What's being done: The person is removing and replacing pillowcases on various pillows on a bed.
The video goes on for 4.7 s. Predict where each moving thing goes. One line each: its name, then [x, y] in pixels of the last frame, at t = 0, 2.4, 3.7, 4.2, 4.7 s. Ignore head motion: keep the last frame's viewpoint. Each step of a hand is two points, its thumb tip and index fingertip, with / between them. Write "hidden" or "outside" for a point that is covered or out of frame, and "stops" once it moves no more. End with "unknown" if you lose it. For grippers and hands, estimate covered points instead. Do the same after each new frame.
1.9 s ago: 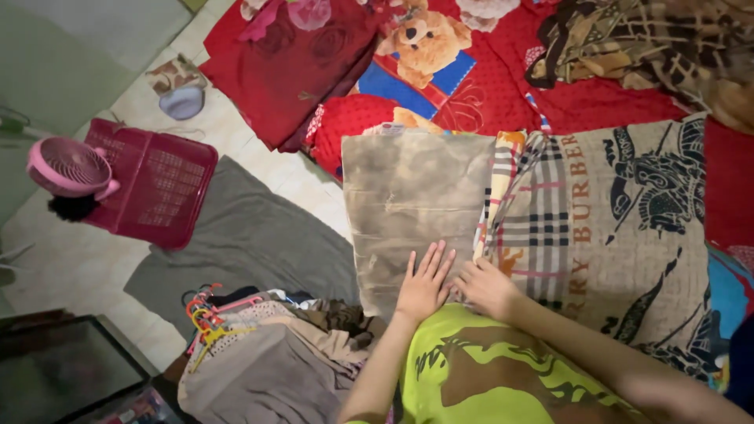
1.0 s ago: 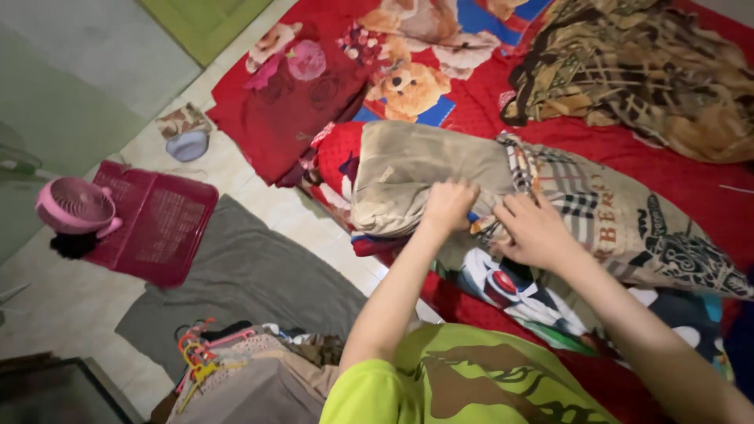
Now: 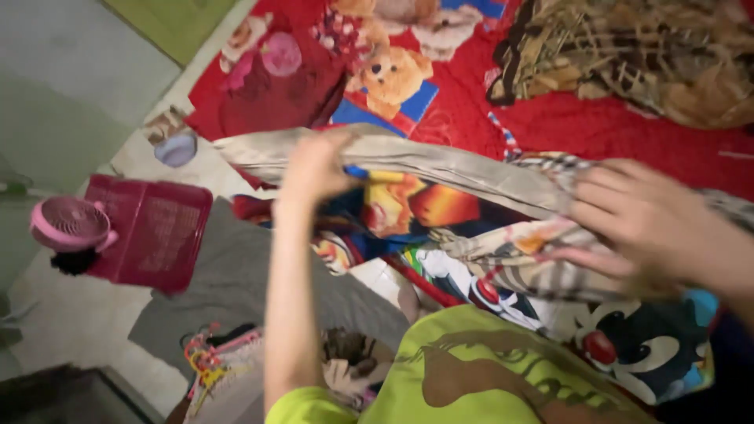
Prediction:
stained beige pillow: [424, 167] [357, 228] [425, 224] [450, 232] [447, 243]
plaid Burberry pillowcase: [577, 236] hidden [598, 223] [633, 224] [636, 210]
left hand: [357, 178]/[360, 134] [432, 213]/[415, 187] [467, 296]/[445, 262] [508, 300]/[495, 275] [545, 293]/[544, 255]

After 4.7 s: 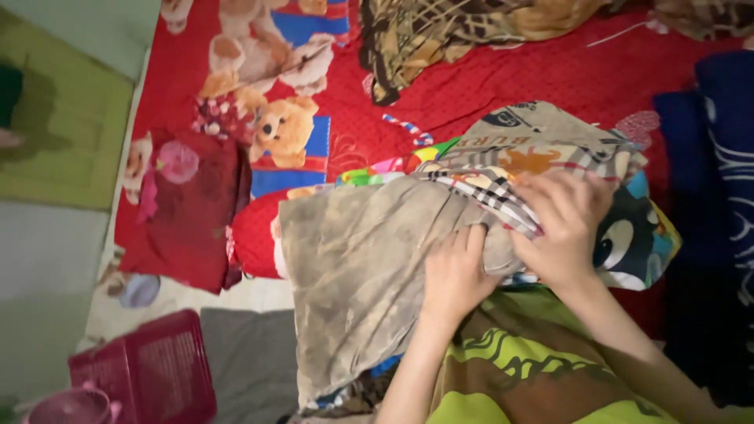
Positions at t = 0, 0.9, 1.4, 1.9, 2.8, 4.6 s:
stained beige pillow: [395, 265] [443, 266] [463, 260] [462, 261] [471, 272] [363, 312]
plaid Burberry pillowcase: [536, 159] [533, 170] [571, 170] [577, 167] [592, 173] outside
left hand: [504, 268]/[484, 234] [477, 331]/[463, 310] [448, 188]/[425, 167] [434, 176]/[422, 171] [446, 182]/[435, 176] [385, 117]/[399, 99]
right hand: [517, 220]/[518, 190] [575, 197]/[559, 157] [465, 180]/[478, 148] [479, 157]/[494, 149] [498, 156]/[513, 161] outside

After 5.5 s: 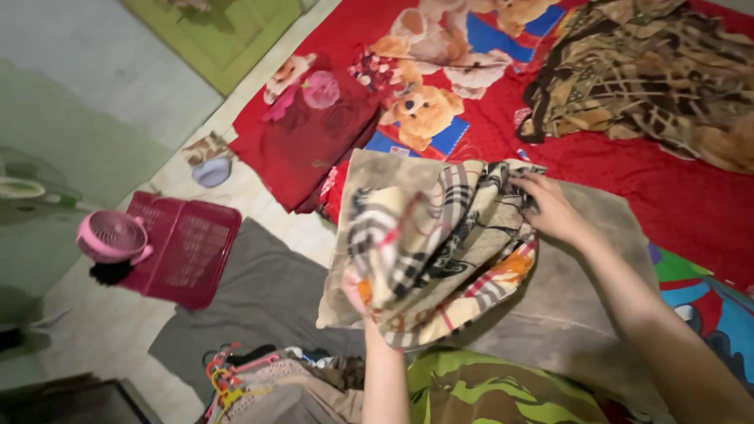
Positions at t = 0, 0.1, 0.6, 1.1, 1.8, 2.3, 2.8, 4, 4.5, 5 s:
plaid Burberry pillowcase: [442, 247] [431, 250] [437, 219] [464, 205] [472, 250] [470, 254] [477, 248] outside [497, 198] [489, 207]
left hand: [366, 257]/[386, 245] [352, 260]/[373, 253] [291, 305]/[302, 286] [349, 277]/[342, 265] [453, 211]/[452, 196] [448, 204]/[440, 205] [457, 218]/[452, 196] outside [316, 245]/[328, 218] [538, 299]/[544, 283]
right hand: [524, 214]/[512, 181] [519, 210]/[512, 195] [622, 75]/[621, 61] [707, 151]/[698, 167] [612, 302]/[610, 289] [630, 305]/[619, 290] [627, 297]/[634, 281] unknown

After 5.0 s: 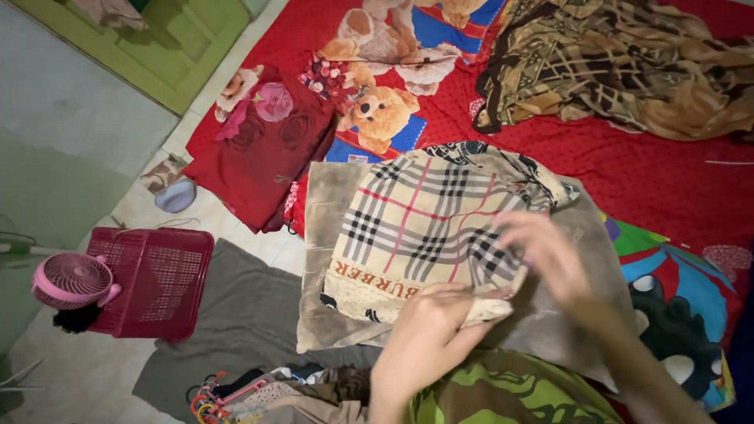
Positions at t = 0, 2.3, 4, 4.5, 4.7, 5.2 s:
plaid Burberry pillowcase: [436, 230] [460, 283] [468, 162] [503, 223] [518, 255] [457, 280]
left hand: [495, 321]/[499, 303] [221, 370]/[238, 348] [156, 184]/[151, 154] [298, 335]/[301, 310] [330, 368]/[340, 346] [355, 279]/[362, 258]
right hand: [529, 252]/[507, 249] [604, 325]/[623, 329] unknown

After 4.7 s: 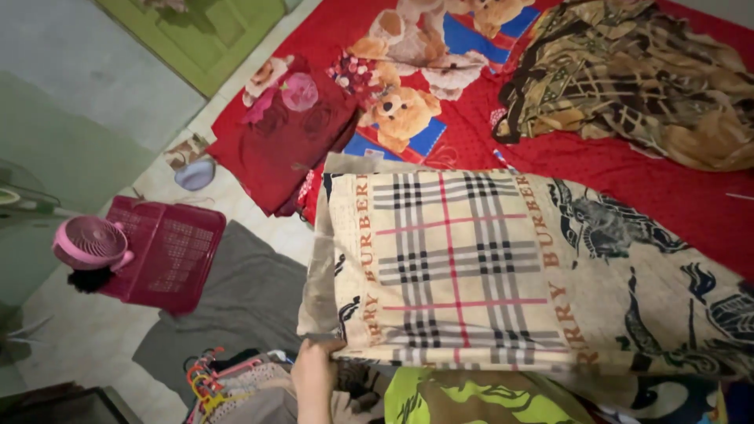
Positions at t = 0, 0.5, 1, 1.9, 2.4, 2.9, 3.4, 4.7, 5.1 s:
plaid Burberry pillowcase: [524, 271] [460, 283] [429, 281] [419, 283] [426, 259] [461, 264] [453, 290] [248, 125] [242, 125]
left hand: [326, 358]/[338, 337] [362, 272]/[371, 253] [375, 251]/[362, 239] [347, 267]/[329, 261] [327, 203]/[335, 203] [367, 292]/[370, 302] [349, 316]/[361, 305] [213, 127]/[192, 112] [314, 184]/[290, 166]

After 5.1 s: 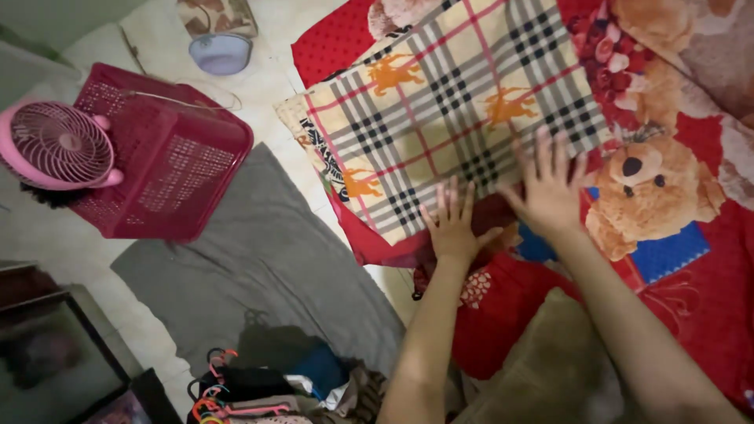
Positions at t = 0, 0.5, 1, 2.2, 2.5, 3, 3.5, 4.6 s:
stained beige pillow: [554, 371] [554, 371] outside outside outside outside outside outside
left hand: [500, 232]/[469, 183] [498, 239]/[466, 187] [412, 352]/[412, 336] outside outside outside outside/[437, 407] outside
right hand: [509, 183]/[534, 137] [484, 203]/[511, 155] outside/[646, 417] outside outside outside outside outside

